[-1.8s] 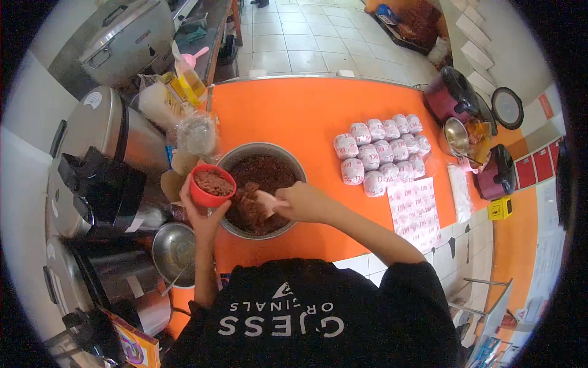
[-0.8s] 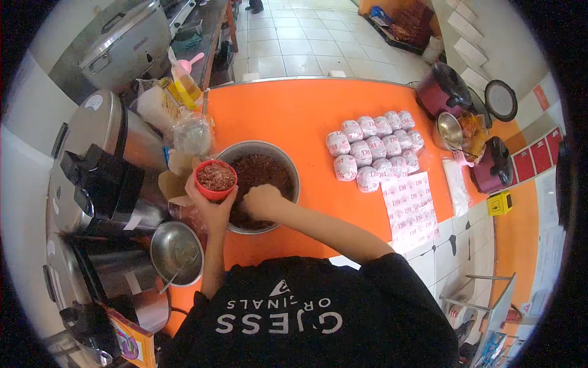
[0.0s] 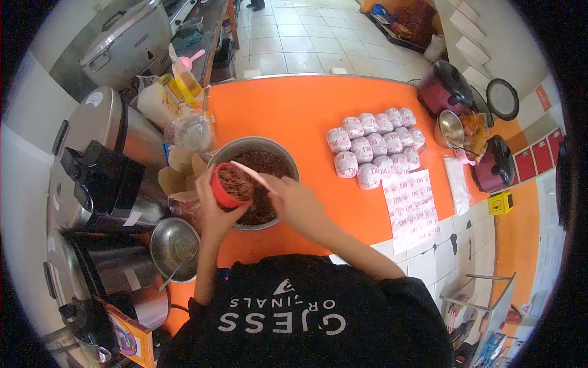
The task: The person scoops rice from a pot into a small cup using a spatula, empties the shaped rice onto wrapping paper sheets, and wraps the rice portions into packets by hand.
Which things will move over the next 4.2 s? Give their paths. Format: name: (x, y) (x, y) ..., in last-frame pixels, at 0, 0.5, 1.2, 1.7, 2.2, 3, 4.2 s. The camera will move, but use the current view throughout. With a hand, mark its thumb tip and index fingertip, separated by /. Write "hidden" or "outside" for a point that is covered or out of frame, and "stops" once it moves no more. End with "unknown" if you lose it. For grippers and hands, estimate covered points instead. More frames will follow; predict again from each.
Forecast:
small red cup: (231, 186) (237, 187) (236, 185) (239, 189) (236, 189) (231, 185) (417, 205)
pink rice spatula: (254, 176) (252, 183) (257, 181) (271, 169) (258, 184) (245, 193) (271, 191)
left hand: (246, 200)/(213, 165) (254, 201)/(224, 163) (257, 204)/(225, 163) (251, 210)/(227, 166) (250, 210)/(220, 163) (249, 198)/(214, 168) (390, 239)/(392, 222)
right hand: (273, 196)/(268, 177) (275, 203)/(268, 183) (278, 186)/(280, 200) (288, 177)/(288, 195) (272, 195)/(274, 218) (261, 202)/(262, 217) (415, 208)/(420, 195)

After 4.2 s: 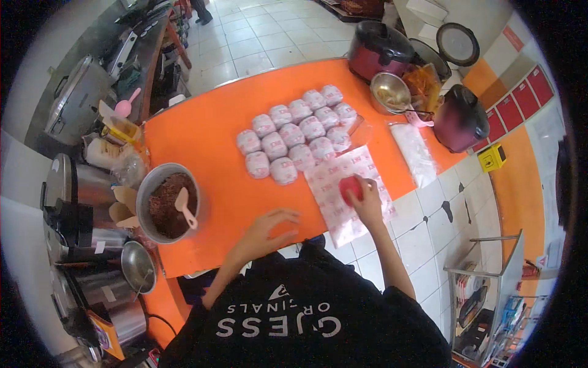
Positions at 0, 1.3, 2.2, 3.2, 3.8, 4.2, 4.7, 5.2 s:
small red cup: (351, 190) (352, 193) (387, 143) stops
printed wrapping paper sheet: (349, 195) (349, 195) (355, 192) (351, 183) (350, 184) (355, 190) (359, 200) (353, 198)
molded brown rice portion: hidden hidden (369, 187) (369, 187) (369, 187) (372, 191) (379, 197) (371, 195)
left hand: (295, 237)/(298, 218) (343, 243)/(341, 225) (349, 226)/(349, 213) (331, 212)/(329, 203) (350, 192)/(343, 176) (358, 201)/(347, 186) (365, 230)/(359, 199) (340, 230)/(341, 210)
right hand: (348, 193)/(355, 177) (357, 204)/(352, 172) (376, 219)/(377, 197) (384, 196)/(382, 192) (383, 198)/(382, 191) (386, 203)/(383, 195) (375, 168)/(376, 153) (383, 219)/(391, 212)

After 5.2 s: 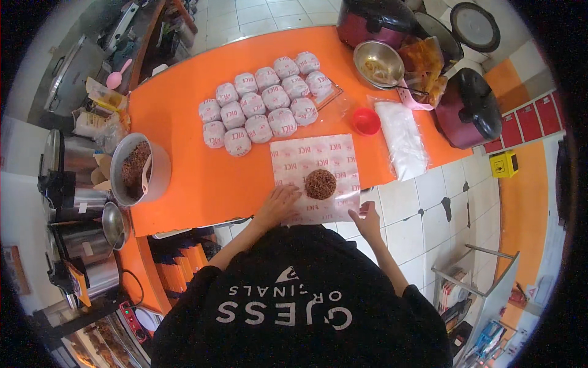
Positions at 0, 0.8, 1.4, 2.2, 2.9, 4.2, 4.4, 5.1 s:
printed wrapping paper sheet: (315, 179) (315, 176) (316, 173) (315, 171) (314, 167) (319, 180) (317, 166) (322, 134)
left hand: (297, 212)/(300, 190) (293, 181)/(291, 173) (297, 225)/(297, 205) (315, 181)/(307, 159) (312, 180)/(316, 160) (302, 179)/(303, 171) (305, 167)/(307, 159) (312, 152)/(312, 133)
right hand: (350, 208)/(363, 201) (363, 178)/(360, 169) (359, 183)/(357, 183) (356, 185)/(358, 179) (344, 185)/(338, 180) (331, 181)/(334, 176) (322, 169)/(330, 159) (337, 117)/(319, 117)

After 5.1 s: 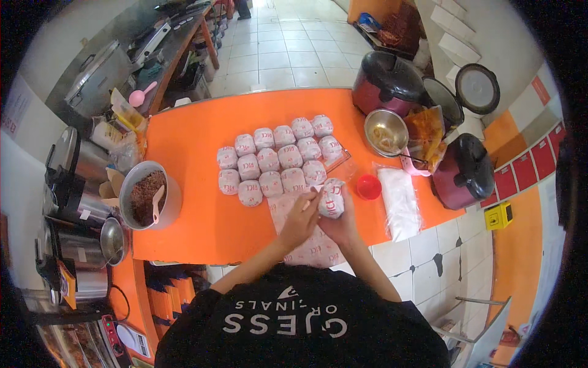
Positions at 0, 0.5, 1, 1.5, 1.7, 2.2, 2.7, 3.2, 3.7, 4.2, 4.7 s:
small red cup: (368, 188) (368, 188) (359, 183) (106, 192) (111, 190) (122, 197) (116, 192) (117, 190) (116, 196) (117, 190) (116, 189)
pink rice spatula: (157, 202) (157, 202) (157, 202) (157, 194) (164, 189) (170, 183) (162, 177) (155, 215) (144, 189) (150, 196) (153, 178)
printed wrapping paper sheet: (332, 199) (336, 169) (330, 167) stops
stack of printed wrapping papers: (308, 228) (312, 227) (294, 224) stops
left hand: (320, 212)/(322, 195) (302, 253)/(306, 235) (296, 244)/(298, 218) (119, 204)/(108, 188) (126, 199)/(110, 184) (136, 205)/(123, 200) (127, 199)/(120, 194) (130, 198)/(116, 194) (130, 203)/(117, 201) (131, 198)/(118, 193) (130, 193)/(117, 188)
right hand: (346, 183)/(330, 182) (344, 159)/(349, 161) (358, 193)/(364, 188) (154, 200)/(158, 196) (161, 190)/(166, 190) (169, 190)/(171, 186) (161, 182)/(155, 180) (153, 217)/(155, 215) (139, 191)/(144, 190) (142, 193)/(151, 190) (145, 185)/(160, 176)

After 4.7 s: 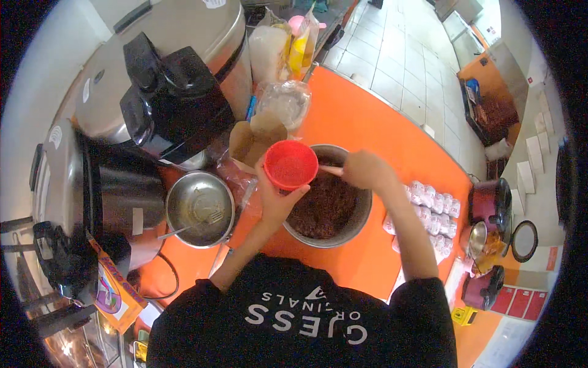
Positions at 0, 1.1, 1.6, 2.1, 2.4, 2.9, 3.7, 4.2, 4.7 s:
small red cup: (290, 166) (296, 164) (291, 163) (287, 164) (287, 164) (291, 163) (292, 171) (315, 203) (298, 184)
pink rice spatula: (331, 170) (316, 203) (317, 172) (315, 211) (313, 218) (313, 215) (304, 201) (336, 201) (346, 186)
molded brown rice portion: hidden hidden hidden hidden hidden hidden hidden (334, 188) (301, 186)
left hand: (311, 185)/(272, 151) (314, 183)/(278, 149) (308, 181)/(271, 150) (309, 182)/(274, 150) (307, 181)/(273, 150) (308, 180)/(274, 149) (314, 192)/(272, 152) (311, 218)/(323, 179) (307, 204)/(292, 166)
right hand: (326, 178)/(348, 179) (325, 215)/(327, 207) (321, 173)/(329, 175) (318, 213)/(336, 214) (323, 219)/(337, 218) (326, 217)/(335, 213) (314, 206)/(322, 209) (346, 204)/(349, 201) (363, 196)/(364, 194)

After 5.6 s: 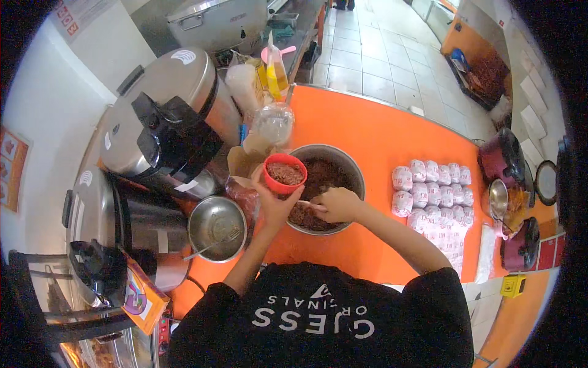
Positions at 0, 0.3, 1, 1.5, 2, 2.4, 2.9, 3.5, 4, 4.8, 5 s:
small red cup: (284, 174) (290, 191) (309, 192) (305, 190) (306, 186) (304, 188) (298, 191) (265, 191) (404, 248) (444, 256) (460, 252)
pink rice spatula: (311, 204) (336, 185) (322, 197) (325, 184) (316, 193) (330, 194) (312, 198) (327, 189) (340, 206) stops
molded brown rice portion: (285, 173) (298, 187) (307, 190) (314, 193) (309, 185) (308, 189) (301, 192) (265, 190) (402, 247) (440, 259) (445, 261)
left hand: (303, 186)/(263, 163) (298, 209)/(288, 172) (316, 210)/(311, 169) (310, 212)/(308, 159) (315, 208)/(303, 162) (312, 212)/(296, 158) (308, 210)/(298, 167) (291, 211)/(244, 171) (378, 273)/(367, 203) (418, 289)/(425, 279) (418, 290)/(423, 283)
right hand: (317, 209)/(323, 208) (340, 195)/(343, 190) (330, 223)/(336, 204) (342, 201)/(339, 206) (328, 210)/(326, 215) (344, 202)/(333, 221) (325, 215)/(324, 222) (322, 195)/(326, 191) (425, 237)/(404, 227) (438, 263)/(452, 245) (456, 256)/(469, 242)

